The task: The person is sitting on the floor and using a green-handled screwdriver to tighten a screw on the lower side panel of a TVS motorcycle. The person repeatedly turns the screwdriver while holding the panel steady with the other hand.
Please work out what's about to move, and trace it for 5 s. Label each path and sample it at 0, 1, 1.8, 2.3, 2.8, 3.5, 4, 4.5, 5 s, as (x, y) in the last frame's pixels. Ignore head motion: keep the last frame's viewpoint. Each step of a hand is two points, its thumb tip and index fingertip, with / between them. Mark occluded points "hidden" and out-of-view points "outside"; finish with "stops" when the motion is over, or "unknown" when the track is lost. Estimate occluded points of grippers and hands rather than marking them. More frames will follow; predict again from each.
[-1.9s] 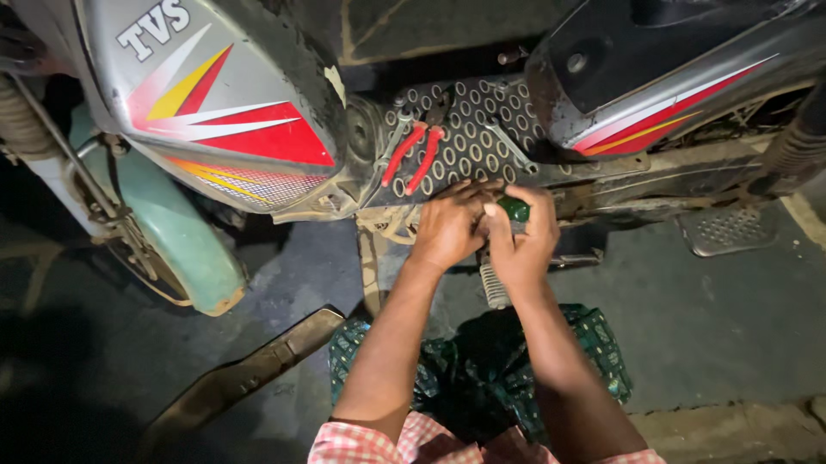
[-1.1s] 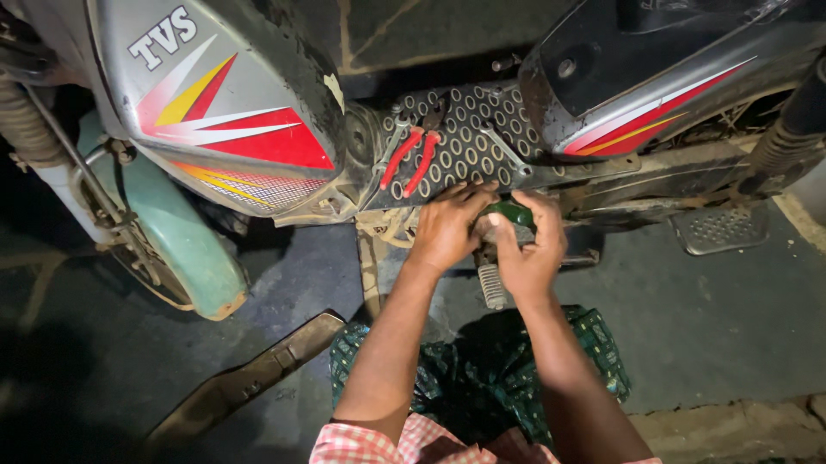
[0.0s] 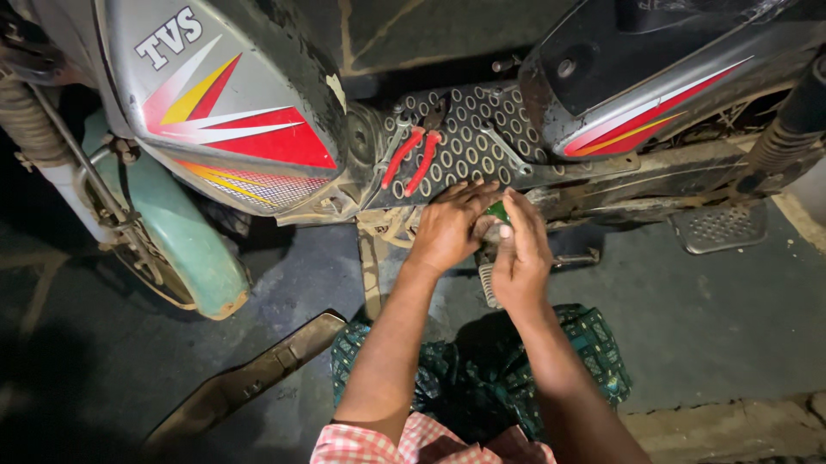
right hand: (508, 227)/(508, 197) (510, 225)/(511, 203) (517, 229)/(517, 202) (490, 228)/(518, 219) (511, 225)/(510, 204) (503, 230)/(512, 199) (485, 226)/(518, 222) (512, 228)/(510, 200) (481, 230)/(509, 223)

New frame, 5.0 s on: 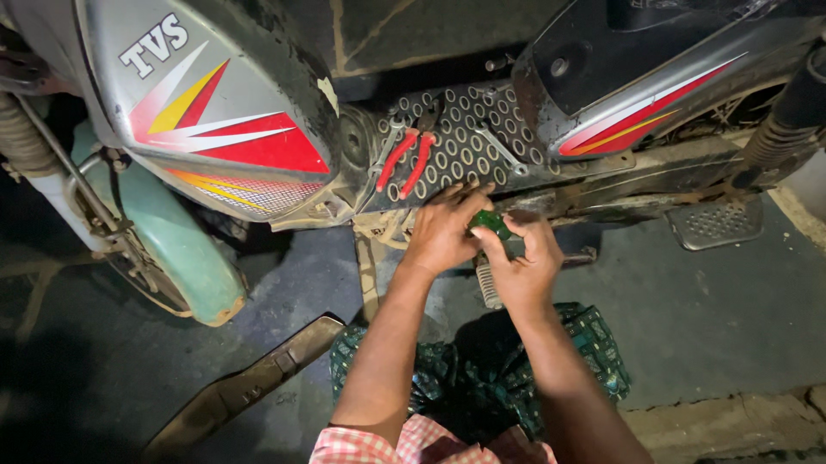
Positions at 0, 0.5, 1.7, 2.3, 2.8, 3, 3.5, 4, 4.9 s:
green-handled screwdriver: (488, 222) (489, 218) (490, 217) (499, 211) (496, 209) (498, 207) (499, 204) stops
left hand: (484, 230)/(492, 197) (486, 228)/(500, 194) (485, 232)/(489, 192) (491, 220)/(498, 189) (487, 218)/(499, 196) (488, 218)/(498, 196) (489, 217)/(500, 193) (484, 211)/(495, 185) (486, 234)/(491, 202)
right hand: (478, 231)/(505, 223) (493, 234)/(496, 206) (488, 227)/(511, 215) (612, 295)/(620, 283) (586, 284)/(610, 225) (648, 352)/(734, 324) (438, 357)/(430, 347) (460, 352)/(474, 351) (495, 212)/(484, 185)

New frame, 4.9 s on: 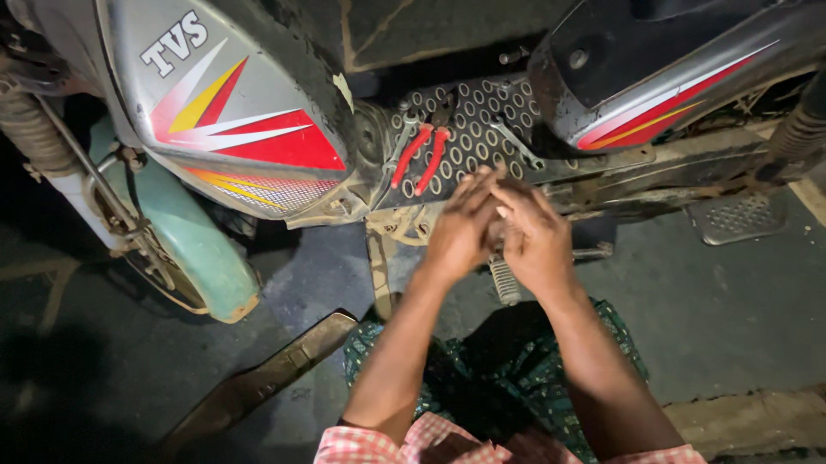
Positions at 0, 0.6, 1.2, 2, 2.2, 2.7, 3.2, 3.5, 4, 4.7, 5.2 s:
green-handled screwdriver: (505, 201) (502, 200) (504, 199) (499, 196) (501, 186) (503, 195) (508, 202) (503, 200) (513, 201) (530, 207) (529, 203)
left hand: (497, 232)/(502, 200) (444, 235)/(444, 208) (495, 218)/(497, 184) (507, 206)/(495, 175) (517, 200)/(501, 169) (510, 205)/(498, 183) (509, 215)/(497, 186) (507, 213)/(496, 185) (509, 209)/(493, 193) (516, 213)/(504, 188) (509, 208)/(500, 184)
right hand: (508, 211)/(497, 184) (512, 214)/(502, 174) (510, 205)/(509, 175) (514, 202)/(509, 180) (520, 194)/(511, 167) (510, 199)/(512, 178) (514, 206)/(517, 184) (516, 206)/(514, 186) (524, 201)/(526, 184) (527, 207)/(537, 190) (513, 199)/(525, 184)

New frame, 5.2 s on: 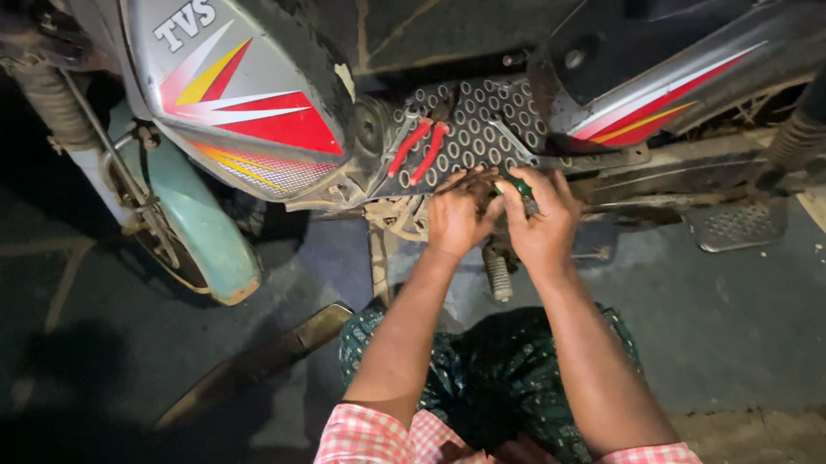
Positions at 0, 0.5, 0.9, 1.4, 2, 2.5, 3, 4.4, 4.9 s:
green-handled screwdriver: (519, 188) (513, 196) (494, 191) (507, 203) (505, 211) (499, 218) (498, 208) (435, 201) (425, 210)
left hand: (502, 198)/(495, 174) (496, 204)/(492, 174) (496, 204)/(494, 176) (493, 213)/(500, 184) (502, 240)/(498, 219) (492, 214)/(484, 188) (496, 218)/(492, 180) (399, 213)/(413, 188) (403, 217)/(411, 199)
right hand: (503, 184)/(515, 170) (487, 179)/(509, 189) (501, 201)/(506, 174) (493, 208)/(518, 192) (512, 221)/(522, 211) (496, 223)/(501, 208) (490, 208)/(498, 191) (441, 208)/(438, 184) (429, 218)/(426, 196)

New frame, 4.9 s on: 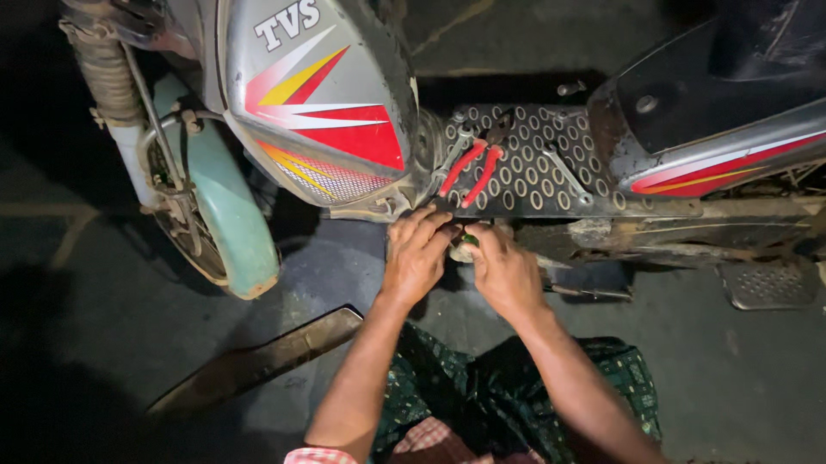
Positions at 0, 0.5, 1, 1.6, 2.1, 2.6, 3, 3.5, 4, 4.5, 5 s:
green-handled screwdriver: (469, 238) (472, 232) (476, 226) (461, 230) (438, 254) (440, 256) (430, 249) (445, 286) (435, 262) (425, 253) (434, 243)
left hand: (444, 242)/(456, 226) (458, 254)/(455, 235) (433, 244)/(449, 224) (440, 245)/(448, 234) (437, 268)/(433, 247) (437, 272)/(442, 257) (443, 276)/(439, 255) (452, 276)/(453, 256) (443, 250)/(440, 227) (426, 249)/(428, 220) (425, 243)/(418, 212)
right hand: (471, 247)/(472, 225) (456, 259)/(450, 238) (499, 236)/(500, 218) (478, 244)/(471, 230) (419, 291)/(406, 283) (420, 293)/(408, 282) (428, 299)/(415, 292) (432, 308)/(457, 296) (418, 269)/(436, 249) (410, 269)/(420, 256) (415, 247)/(432, 229)

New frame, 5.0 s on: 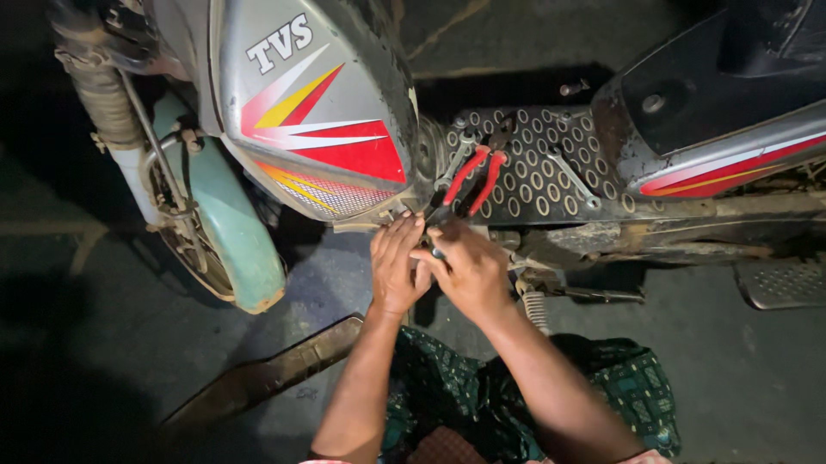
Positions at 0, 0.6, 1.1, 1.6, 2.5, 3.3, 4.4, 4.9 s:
left hand: (428, 251)/(420, 220) (432, 244)/(429, 222) (433, 242)/(431, 225) (442, 246)/(437, 221) (438, 244)/(434, 218) (436, 242)/(431, 221) (438, 247)/(426, 223) (435, 251)/(435, 230)
right hand: (417, 257)/(434, 238) (427, 256)/(431, 235) (409, 259)/(436, 239) (432, 259)/(416, 242) (417, 258)/(413, 243) (416, 254)/(410, 241) (423, 266)/(416, 250) (427, 270)/(413, 257)

